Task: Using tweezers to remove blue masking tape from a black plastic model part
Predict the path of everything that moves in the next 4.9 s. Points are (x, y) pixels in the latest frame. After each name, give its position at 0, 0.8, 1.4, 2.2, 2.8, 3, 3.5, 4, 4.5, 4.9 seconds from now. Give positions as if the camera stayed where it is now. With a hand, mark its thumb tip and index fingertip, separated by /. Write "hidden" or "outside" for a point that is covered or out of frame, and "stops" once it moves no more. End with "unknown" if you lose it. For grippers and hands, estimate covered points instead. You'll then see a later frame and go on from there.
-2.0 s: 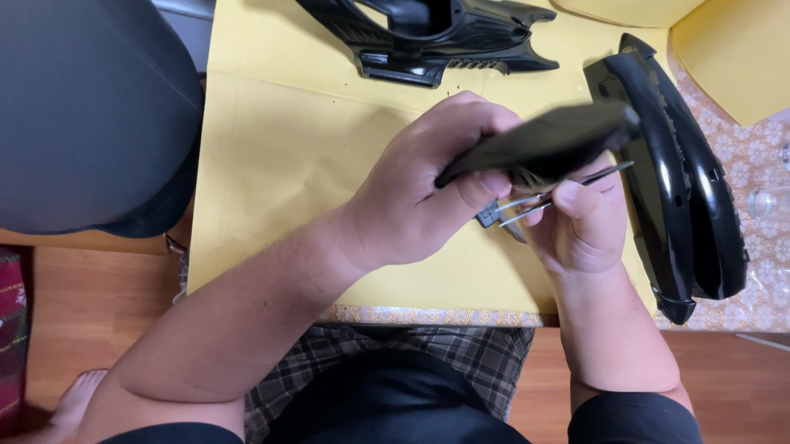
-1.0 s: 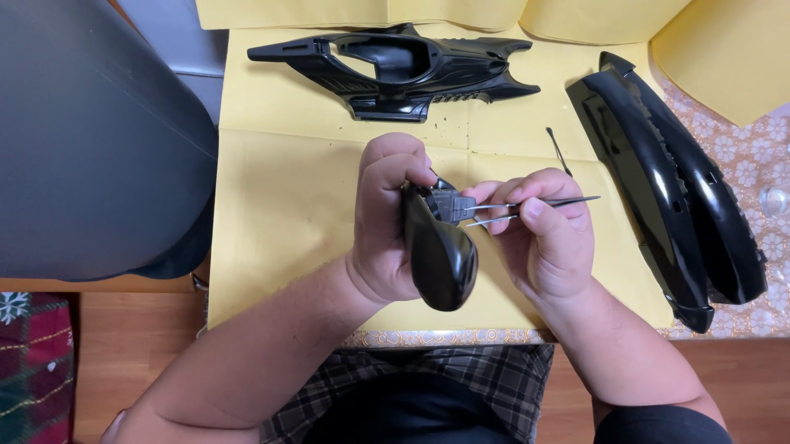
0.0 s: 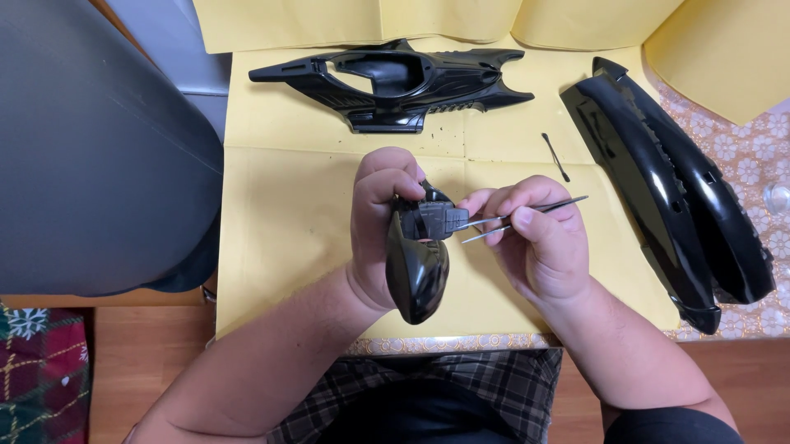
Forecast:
black pronged model part with blue tape: (420, 244) (421, 243) (408, 216) (412, 214) (412, 210) (409, 208) (424, 224) (430, 234) (437, 227) (461, 222)
black straight tweezers: (522, 216) (529, 216) (531, 217) (531, 216) (530, 214) (538, 207) (521, 216) (516, 214) (534, 214) (549, 210)
left hand: (439, 218)/(416, 196) (447, 214)/(420, 198) (425, 220)/(410, 181) (433, 215)/(410, 181) (427, 211)/(410, 186) (427, 217)/(414, 180) (445, 227)/(419, 189) (443, 237)/(422, 198) (448, 234)/(449, 184) (446, 237)/(482, 189)
right hand: (515, 210)/(504, 214) (523, 214)/(513, 206) (522, 219)/(519, 206) (520, 216)/(516, 206) (520, 215)/(515, 204) (532, 214)/(526, 194) (510, 215)/(500, 205) (510, 211)/(498, 205) (521, 213)/(510, 211) (508, 222)/(507, 224)

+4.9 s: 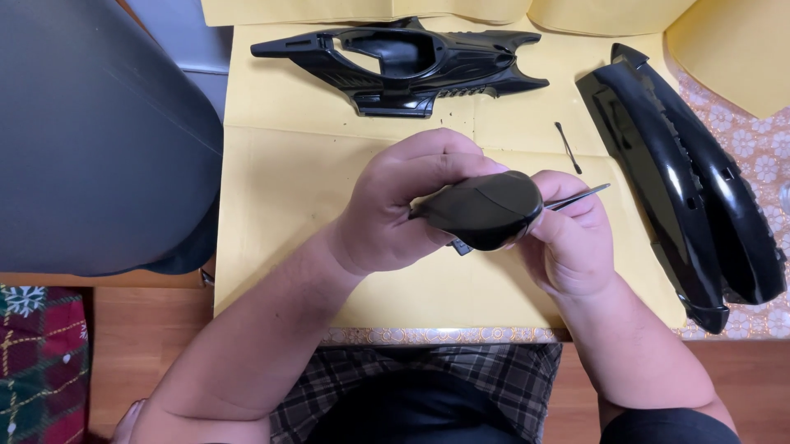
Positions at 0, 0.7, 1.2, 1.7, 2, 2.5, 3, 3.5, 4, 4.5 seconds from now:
black pronged model part with blue tape: (475, 211) (482, 214) (480, 213) (486, 215) (488, 216) (494, 229) (493, 225) (498, 235) stops
left hand: (460, 227)/(498, 177) (461, 228)/(500, 183) (459, 227)/(500, 182) (465, 226)/(502, 181) (467, 228)/(502, 184) (477, 228)/(507, 185) (479, 228)/(507, 186) (480, 238)/(511, 194) stops

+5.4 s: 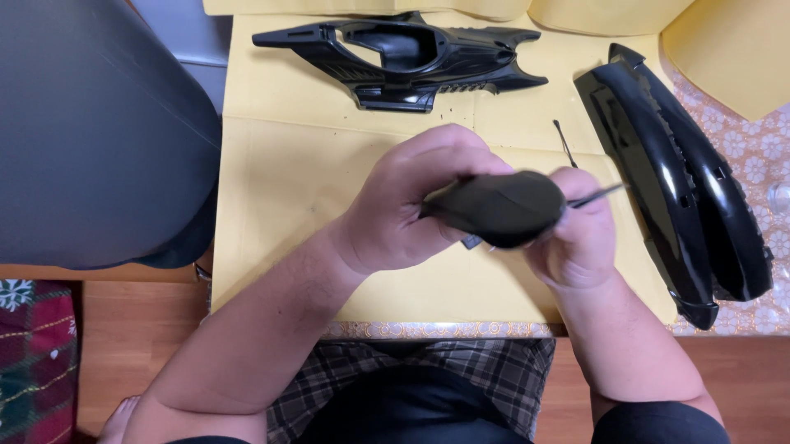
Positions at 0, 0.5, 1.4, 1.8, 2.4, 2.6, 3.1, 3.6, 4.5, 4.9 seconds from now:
black pronged model part with blue tape: (494, 210) (457, 148) (436, 134) (437, 134) (478, 172) (487, 179) (494, 186) (488, 182) (487, 178) (479, 161)
black straight tweezers: hidden hidden (578, 176) (555, 184) stops
black cotton swab: (564, 143) (564, 143) (564, 143) (562, 140) (511, 223) (515, 223) (524, 221) (534, 219) (537, 203) (514, 193)
left hand: (479, 217)/(505, 174) (454, 168)/(462, 150) (429, 148)/(448, 137) (431, 152)/(457, 113) (463, 209)/(489, 165) (469, 219)/(493, 171) (477, 226)/(502, 171) (474, 217)/(499, 171) (476, 213)/(503, 172) (465, 202)/(491, 170)
right hand: (563, 211)/(539, 206) (530, 253)/(513, 222) (562, 170)/(537, 152) (561, 155)/(565, 151) (509, 207)/(505, 203) (524, 188)/(521, 187) (528, 199)/(535, 195) (524, 210)/(526, 210) (522, 198)/(523, 204) (506, 201)/(506, 203)

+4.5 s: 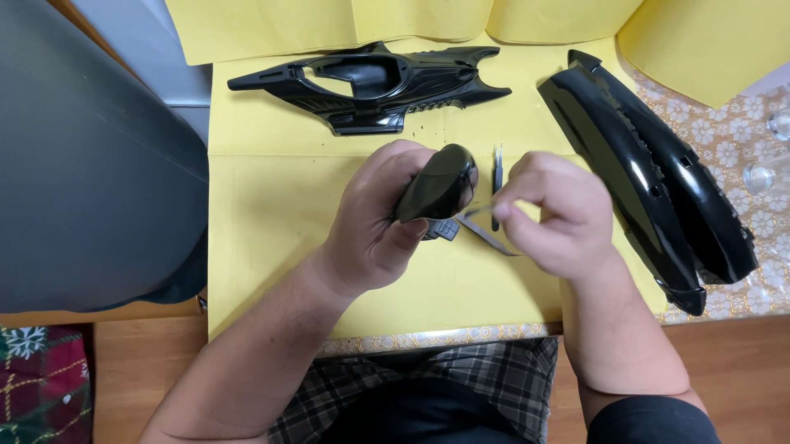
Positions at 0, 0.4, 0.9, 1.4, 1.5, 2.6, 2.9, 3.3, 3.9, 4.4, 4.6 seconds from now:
black pronged model part with blue tape: (438, 191) (429, 177) (365, 149) (378, 152) (380, 155) (403, 165) (399, 151) (404, 153) (421, 175) (411, 170) (408, 166)
black straight tweezers: (497, 186) (497, 186) (497, 186) (497, 186) (497, 186) (490, 173) (551, 142) (570, 161) (562, 185) (525, 178) (490, 190)
black cotton swab: (481, 210) (466, 203) (510, 136) (514, 167) (512, 171) (518, 176) stops
left hand: (425, 224)/(457, 183) (415, 215)/(447, 183) (335, 131)/(375, 126) (339, 120)/(374, 131) (337, 120)/(373, 131) (380, 126)/(433, 120) (379, 128)/(420, 110) (390, 133)/(421, 121) (414, 158)/(452, 145) (399, 148)/(429, 132) (399, 145)/(425, 134)
right hand: (488, 205)/(489, 210) (475, 209)/(475, 211) (528, 137)/(528, 143) (537, 164)/(540, 177) (535, 170)/(515, 163) (501, 167)/(497, 148) (523, 141)/(531, 117) (543, 152)/(543, 137) (533, 193)/(527, 162) (513, 170)/(503, 163) (521, 206)/(499, 167)

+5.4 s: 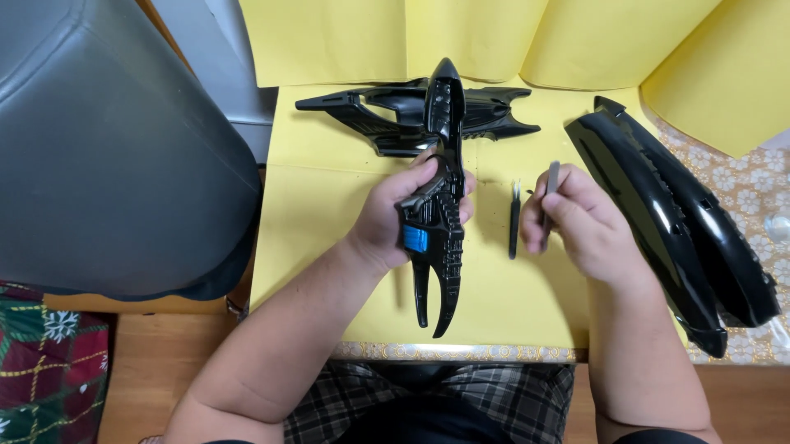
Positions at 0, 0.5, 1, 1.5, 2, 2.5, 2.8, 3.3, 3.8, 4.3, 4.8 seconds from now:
black pronged model part with blue tape: (439, 192) (470, 213) (499, 194) (498, 226) (491, 226) stops
silver curved tweezers: (548, 205) (504, 245) (533, 211) (590, 208) (552, 210) (544, 208) stops
left hand: (438, 167)/(454, 157) (459, 203)/(481, 185) (483, 203)/(495, 165) (482, 211)/(515, 205) (482, 208)/(515, 212) (483, 209)/(515, 213) (482, 209)/(514, 216) (482, 208)/(511, 217) (481, 208)/(507, 223) (481, 207)/(508, 223) (481, 210)/(514, 219)
right hand: (547, 204)/(533, 203) (479, 252)/(493, 258) (514, 208)/(528, 236) (620, 200)/(577, 209) (551, 209)/(544, 205) (543, 205)/(536, 203) stops

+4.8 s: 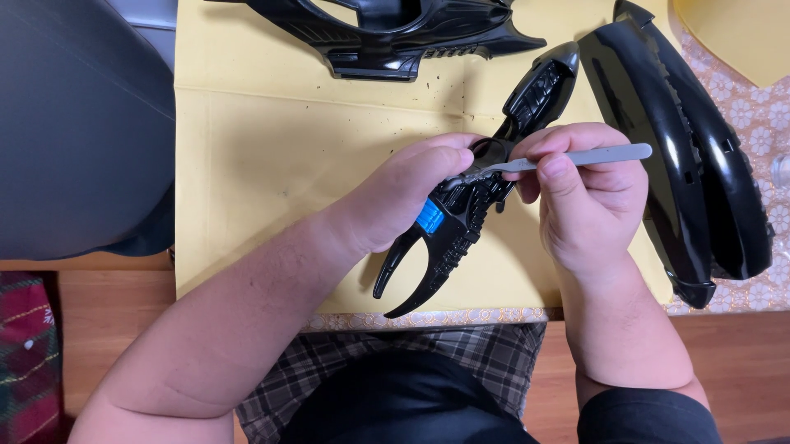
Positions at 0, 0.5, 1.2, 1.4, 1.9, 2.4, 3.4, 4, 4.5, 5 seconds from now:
silver curved tweezers: (555, 160) (556, 161) (551, 162) (550, 162) (552, 162) (553, 159) (548, 161) (565, 171) (556, 187) (558, 186)
left hand: (472, 157)/(513, 170) (472, 157)/(508, 176) (470, 159)/(512, 173) (470, 157)/(514, 172) (469, 152)/(508, 173) (469, 149)/(509, 175) (467, 148)/(494, 172) (466, 147)/(510, 154) (467, 146)/(493, 168) (467, 147)/(493, 173)
right hand: (549, 154)/(541, 152) (551, 156)/(542, 154) (543, 159)/(535, 157) (544, 158)/(532, 154) (544, 159)/(536, 155) (551, 158)/(539, 152) (547, 158)/(533, 152) (553, 170)/(549, 154) (530, 184)/(531, 175) (532, 183)/(534, 173)

